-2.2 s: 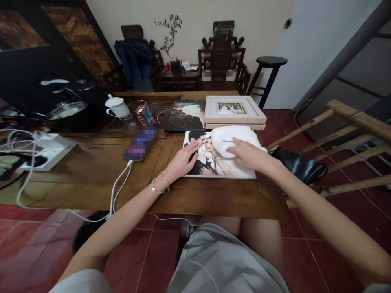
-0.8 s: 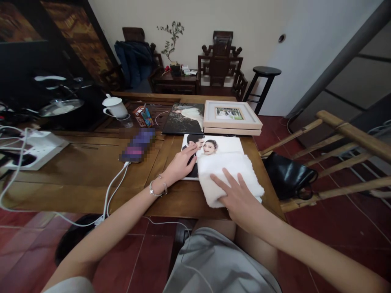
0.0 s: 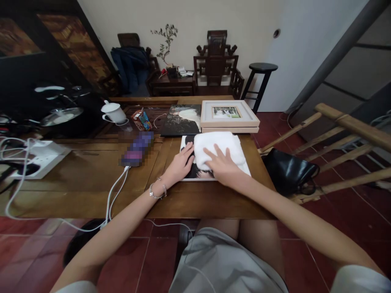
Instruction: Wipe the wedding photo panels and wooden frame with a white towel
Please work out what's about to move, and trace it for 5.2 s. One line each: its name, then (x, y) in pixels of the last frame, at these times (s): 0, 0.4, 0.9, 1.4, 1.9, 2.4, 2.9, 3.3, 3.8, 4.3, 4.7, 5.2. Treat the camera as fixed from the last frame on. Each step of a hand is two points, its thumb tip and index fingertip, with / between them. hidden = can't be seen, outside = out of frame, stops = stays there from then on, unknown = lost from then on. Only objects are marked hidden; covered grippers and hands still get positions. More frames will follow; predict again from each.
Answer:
folded white towel: (219, 152) (235, 167) (208, 151) (228, 168) (202, 138) (225, 138) (245, 178) (235, 150) (233, 150) (236, 164) (221, 141) (228, 170)
left hand: (194, 157)/(197, 147) (194, 157)/(199, 147) (177, 144)/(187, 137) (196, 154)/(200, 148) (198, 158)/(201, 153) (198, 158)/(201, 151) stops
right hand: (217, 168)/(204, 165) (244, 191)/(226, 191) (202, 170)/(196, 168) (242, 190)/(225, 192) (203, 148)/(196, 150) (229, 145)/(220, 147) (260, 204)/(244, 206) (240, 168)/(225, 166) (236, 168)/(223, 167) (238, 185)/(224, 184) (218, 154)/(206, 150) (227, 195)/(218, 194)

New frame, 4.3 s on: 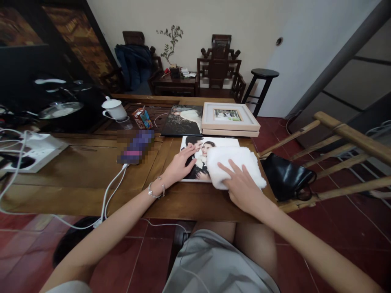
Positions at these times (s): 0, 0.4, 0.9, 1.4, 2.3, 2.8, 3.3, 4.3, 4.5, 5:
folded white towel: (235, 167) (221, 143) (227, 173) (222, 155) (232, 156) (208, 162) (234, 163) (228, 143) (235, 145) (236, 174)
left hand: (197, 159)/(200, 150) (197, 159)/(199, 151) (197, 159)/(199, 150) (197, 159)/(199, 150) (197, 158)/(200, 148) (185, 149)/(192, 138) (197, 156)/(200, 148) stops
right hand: (236, 188)/(222, 186) (217, 156)/(206, 152) (225, 197)/(216, 196) (209, 173)/(208, 170) (218, 170)/(217, 169) (201, 188)/(196, 188) (227, 183)/(225, 183) (217, 145)/(215, 148) (225, 157)/(225, 157) (225, 198)/(224, 197)

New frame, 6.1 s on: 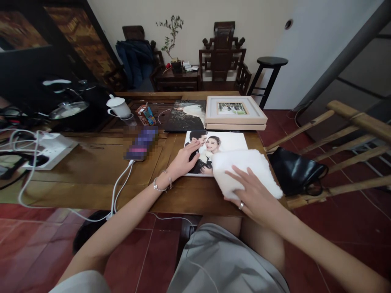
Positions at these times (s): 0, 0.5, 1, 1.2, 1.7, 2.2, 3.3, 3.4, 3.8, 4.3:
folded white towel: (245, 173) (230, 144) (226, 143) (229, 166) (237, 150) (213, 173) (221, 136) (231, 135) (244, 148) (242, 156)
left hand: (201, 153)/(204, 145) (201, 153)/(204, 145) (202, 153)/(205, 145) (200, 152)/(205, 145) (200, 150)/(204, 145) (186, 140)/(196, 134) (202, 152)/(207, 149) stops
right hand: (229, 196)/(231, 195) (215, 159)/(214, 156) (211, 160)/(210, 157) (216, 191)/(216, 188) (229, 169)/(222, 165) (221, 200)/(214, 202) (218, 145)/(211, 147) (229, 145)/(222, 146) (243, 167)/(236, 169) (241, 178)/(234, 179)

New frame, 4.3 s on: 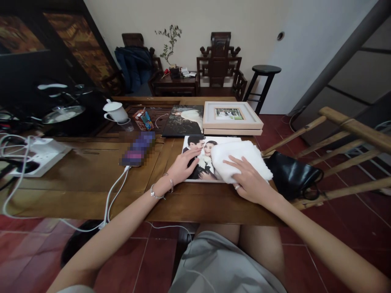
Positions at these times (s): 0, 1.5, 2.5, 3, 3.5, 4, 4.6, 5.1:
folded white towel: (239, 161) (239, 163) (241, 162) (235, 148) (239, 169) (238, 143) (230, 171) (218, 142)
left hand: (200, 159)/(204, 153) (197, 155)/(199, 143) (195, 156)/(195, 144) stops
right hand: (239, 184)/(231, 185) (247, 187)/(234, 190) (240, 185)/(231, 186) (230, 166)/(221, 164) (235, 194)/(225, 192) (233, 157)/(225, 153) (225, 196)/(216, 194) (210, 155)/(202, 151)

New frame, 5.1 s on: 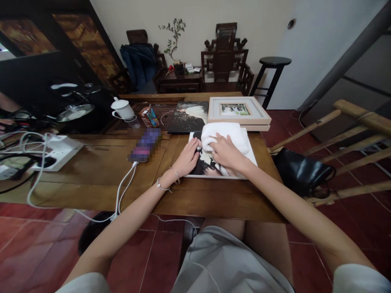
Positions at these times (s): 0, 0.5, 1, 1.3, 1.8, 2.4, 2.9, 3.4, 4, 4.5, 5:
folded white towel: (224, 138) (233, 180) (225, 141) (218, 157) (237, 151) (216, 134) (252, 156) (240, 151) (234, 168) (247, 142) (221, 174)
left hand: (199, 152)/(201, 141) (199, 152)/(202, 140) (199, 149)/(201, 139) (195, 144)/(199, 133) (201, 152)/(204, 144) (201, 152)/(205, 145) (201, 152)/(204, 145) (201, 152)/(205, 144) (201, 148)/(204, 140) (202, 149)/(206, 145) (194, 143)/(198, 134)
right hand: (216, 152)/(207, 147) (225, 208)/(218, 206) (216, 156)/(208, 152) (213, 181)/(204, 180) (231, 166)/(221, 165) (208, 140)/(203, 144) (250, 178)/(243, 180) (234, 168)/(226, 168) (241, 195)/(232, 199) (239, 157)/(230, 155) (221, 203)/(214, 203)

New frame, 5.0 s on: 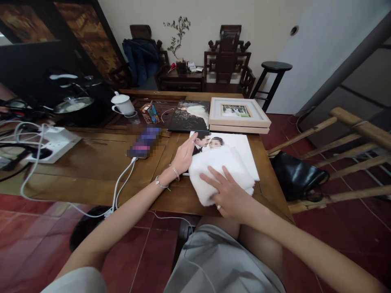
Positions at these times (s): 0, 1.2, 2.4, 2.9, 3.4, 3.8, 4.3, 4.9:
folded white towel: (220, 173) (222, 154) (236, 142) (290, 158) (273, 163) (309, 157) (274, 153) (253, 166)
white wedding photo panel with wooden stand: (222, 153) (222, 153) (212, 140) (252, 126) (222, 150) (218, 156) stops
left hand: (194, 141)/(199, 134) (195, 143)/(199, 138) (183, 132)/(186, 130) (205, 148)/(211, 148) (189, 138)/(198, 142) (190, 140)/(198, 143) (190, 143)/(196, 145) (199, 156)/(188, 154)
right hand: (218, 202)/(211, 202) (215, 174)/(208, 172) (227, 162)/(229, 171) (276, 135)/(289, 125) (296, 155)/(278, 148) (312, 158)/(328, 156) (273, 174)/(274, 181) (242, 186)/(242, 191)

